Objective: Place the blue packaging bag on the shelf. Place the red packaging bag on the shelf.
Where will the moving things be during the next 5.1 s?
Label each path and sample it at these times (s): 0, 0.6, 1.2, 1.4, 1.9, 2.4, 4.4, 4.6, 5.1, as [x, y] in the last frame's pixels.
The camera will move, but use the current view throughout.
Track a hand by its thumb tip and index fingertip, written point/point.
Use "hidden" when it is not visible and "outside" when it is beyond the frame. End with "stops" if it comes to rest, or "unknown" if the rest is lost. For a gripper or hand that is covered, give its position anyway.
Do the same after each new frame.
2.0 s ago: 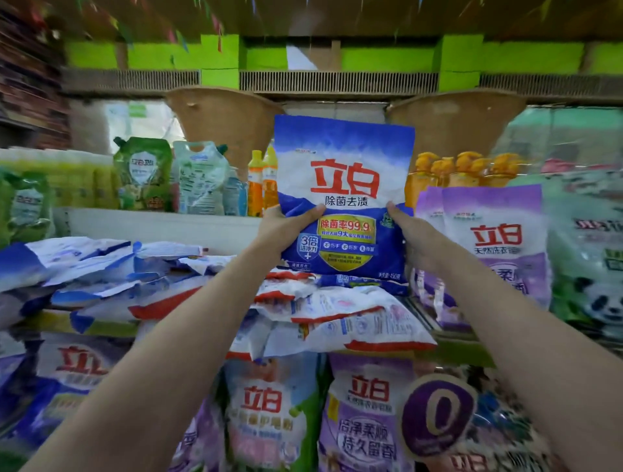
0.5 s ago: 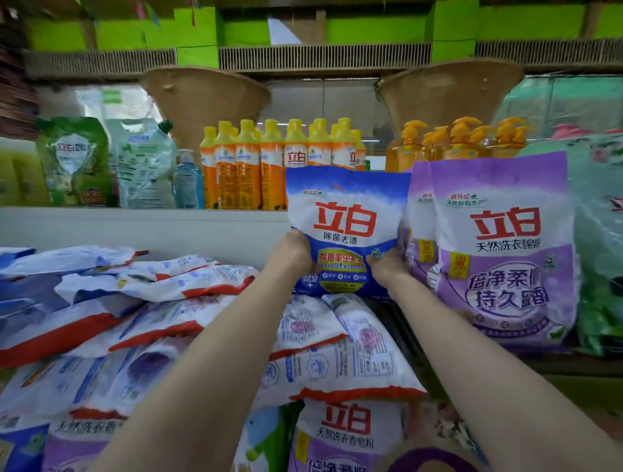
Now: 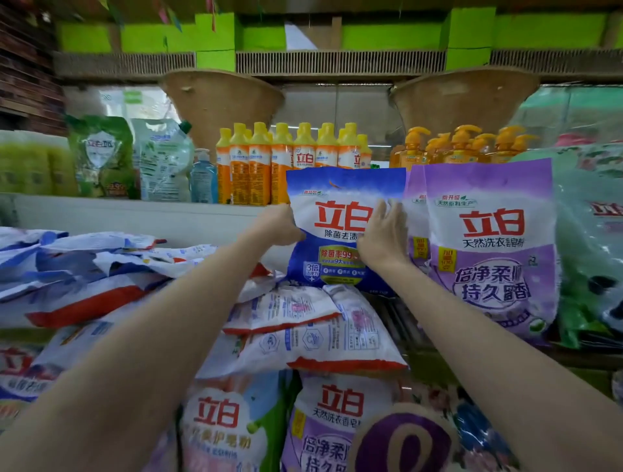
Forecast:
red detergent bag: [175, 258] [168, 262] [149, 244] [172, 223] [185, 159] [173, 177] [204, 219] [202, 220] [174, 231]
red detergent bag: hidden hidden hidden hidden hidden hidden [190, 264] [190, 264] [144, 266]
left hand: [307, 234]/[295, 231] [131, 214]/[125, 224] [105, 180]/[103, 209] [108, 175]/[126, 202] [171, 188]/[171, 180] [158, 176]/[163, 174] [202, 222]/[203, 226] [186, 206]/[187, 212] [141, 223]/[135, 234]
right hand: [365, 231]/[382, 203] [209, 272]/[207, 246] [204, 206]/[219, 223] [237, 181]/[242, 184] [267, 168]/[260, 179] [239, 185]/[239, 187] [261, 241]/[268, 243] [247, 237]/[256, 241] [167, 273]/[170, 260]

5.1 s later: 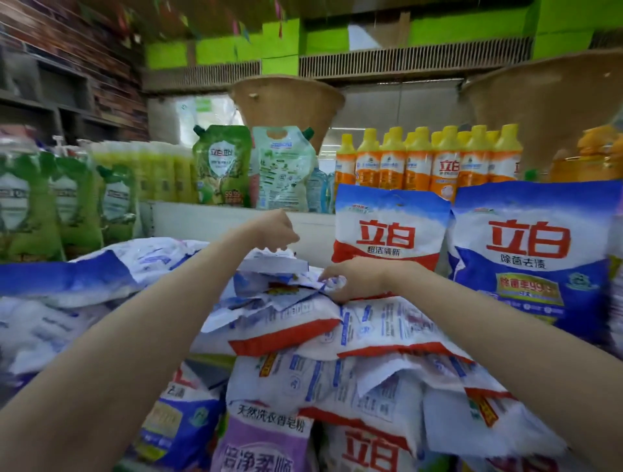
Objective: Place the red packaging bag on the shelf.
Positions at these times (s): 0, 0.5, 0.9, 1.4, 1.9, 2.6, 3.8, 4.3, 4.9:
red detergent bag: [287, 282] [318, 267] [402, 230] [467, 202] [475, 208] [456, 193] [413, 206] [381, 242] [380, 266]
left hand: [294, 238]/[285, 249] [311, 206]/[294, 231] [334, 187]/[322, 221] [417, 222]/[416, 239] [415, 209]/[413, 224] [394, 193]/[393, 210] [358, 232]/[346, 222] [342, 248]/[334, 252] [360, 212]/[355, 217]
right hand: [328, 295]/[320, 278] [372, 238]/[369, 244] [462, 171]/[457, 192] [534, 202]/[537, 211] [567, 182]/[539, 204] [525, 185]/[523, 183] [461, 218]/[456, 220] [421, 254]/[421, 258] [393, 245]/[395, 243]

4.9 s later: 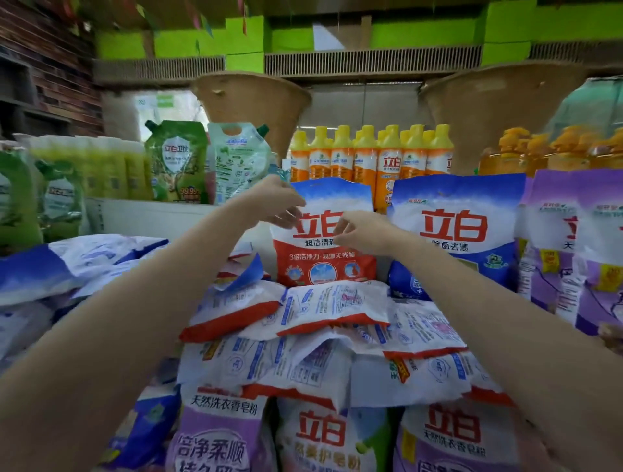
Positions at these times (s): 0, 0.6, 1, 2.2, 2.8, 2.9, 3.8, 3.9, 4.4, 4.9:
red detergent bag: [192, 254] [175, 257] [171, 256] [245, 155] [322, 149] [332, 153] [301, 186] [299, 186] [307, 215] [272, 237]
left hand: [303, 204]/[300, 209] [144, 224]/[145, 232] [152, 226]/[154, 232] [221, 181]/[219, 169] [281, 154]/[282, 163] [287, 155]/[288, 166] [275, 189]/[272, 195] [277, 195]/[275, 198] [287, 225]/[283, 225] [263, 223]/[257, 235]
right hand: [334, 234]/[338, 233] [230, 259]/[235, 240] [241, 242]/[237, 245] [332, 112]/[340, 120] [380, 158]/[383, 164] [389, 156]/[386, 172] [365, 183]/[355, 197] [362, 187]/[352, 200] [372, 235]/[372, 230] [330, 237]/[335, 236]

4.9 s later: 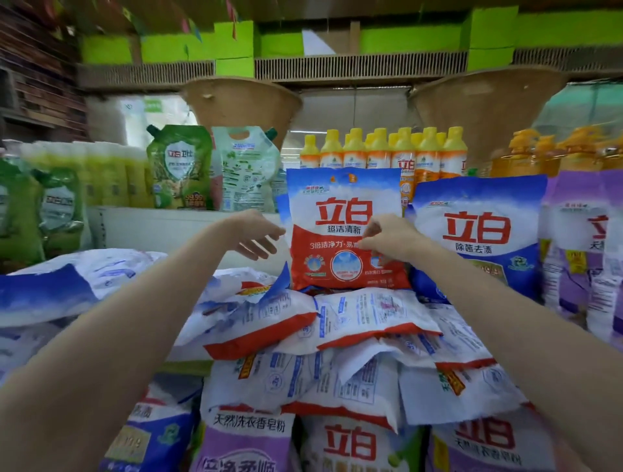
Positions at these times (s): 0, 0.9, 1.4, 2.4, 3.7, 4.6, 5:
red detergent bag: [234, 285] [184, 287] [252, 205] [325, 178] [355, 234] [379, 234] [379, 234]
red detergent bag: [368, 316] [368, 316] [368, 316] [368, 316] [368, 316] [343, 311] [367, 279]
left hand: [284, 230]/[277, 242] [179, 254]/[170, 256] [181, 193]/[155, 179] [279, 183]/[280, 195] [314, 260]/[297, 251] [318, 318]/[325, 309] [293, 313]/[292, 307]
right hand: [356, 242]/[361, 241] [239, 282]/[228, 277] [288, 165]/[270, 161] [369, 164]/[359, 191] [377, 253]/[410, 224] [376, 305]/[360, 296] [436, 237]/[394, 230]

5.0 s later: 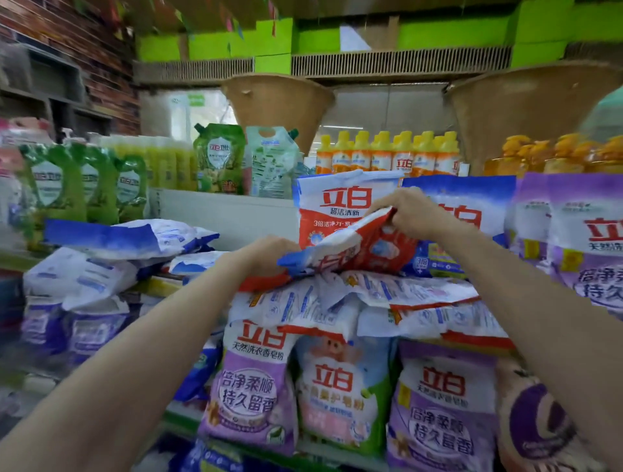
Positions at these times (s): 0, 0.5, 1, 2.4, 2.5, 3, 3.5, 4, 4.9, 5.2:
red detergent bag: [346, 246] [376, 164] [348, 176] [343, 212] [343, 213] [319, 225] stops
red detergent bag: [404, 290] [404, 290] [404, 290] [404, 290] [404, 290] [404, 290] [362, 280] [410, 216] [354, 206] [349, 195]
left hand: [291, 267]/[292, 265] [323, 220]/[331, 222] [305, 183]/[306, 183] [316, 233]/[297, 219] [315, 232]/[291, 215] [320, 250]/[318, 246] [319, 257]/[343, 260] [334, 217]/[344, 232] [314, 199]/[314, 203] [314, 179]/[295, 182]
right hand: [394, 217]/[366, 211] [425, 181]/[430, 163] [390, 193]/[392, 199] [371, 228]/[395, 212] [372, 229]/[405, 212] [380, 262]/[381, 257] [381, 271]/[385, 281] [448, 170]/[454, 190] [383, 205]/[380, 196] [364, 214]/[379, 195]

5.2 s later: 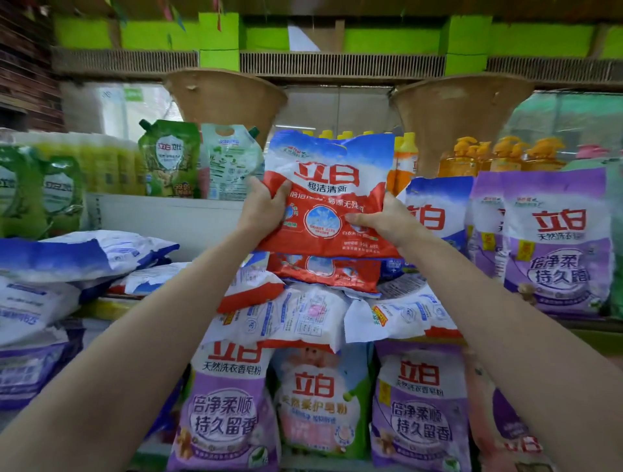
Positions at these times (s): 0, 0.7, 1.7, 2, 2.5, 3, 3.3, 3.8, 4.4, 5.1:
red detergent bag: [329, 197] [324, 229] [328, 237] [324, 232] [322, 233] [328, 240] [315, 240] [315, 240] [361, 321] [363, 337]
red detergent bag: [401, 314] [401, 314] [401, 314] [419, 315] [470, 271] [466, 244] [446, 227] [354, 218] [331, 236] [378, 265]
left hand: [288, 180]/[267, 183] [307, 255]/[276, 210] [348, 283]/[349, 252] [355, 275]/[352, 247] [357, 290]/[361, 266] [370, 288]/[363, 273] [373, 248]/[376, 257] [318, 225]/[309, 227] [305, 230]/[298, 239] [346, 255]/[339, 253]
right hand: [342, 215]/[355, 195] [335, 246]/[376, 222] [377, 331]/[376, 300] [396, 335]/[387, 296] [471, 213]/[466, 233] [487, 199]/[489, 210] [481, 179]/[478, 191] [383, 215]/[375, 223] [364, 299]/[364, 275] [414, 292]/[407, 290]

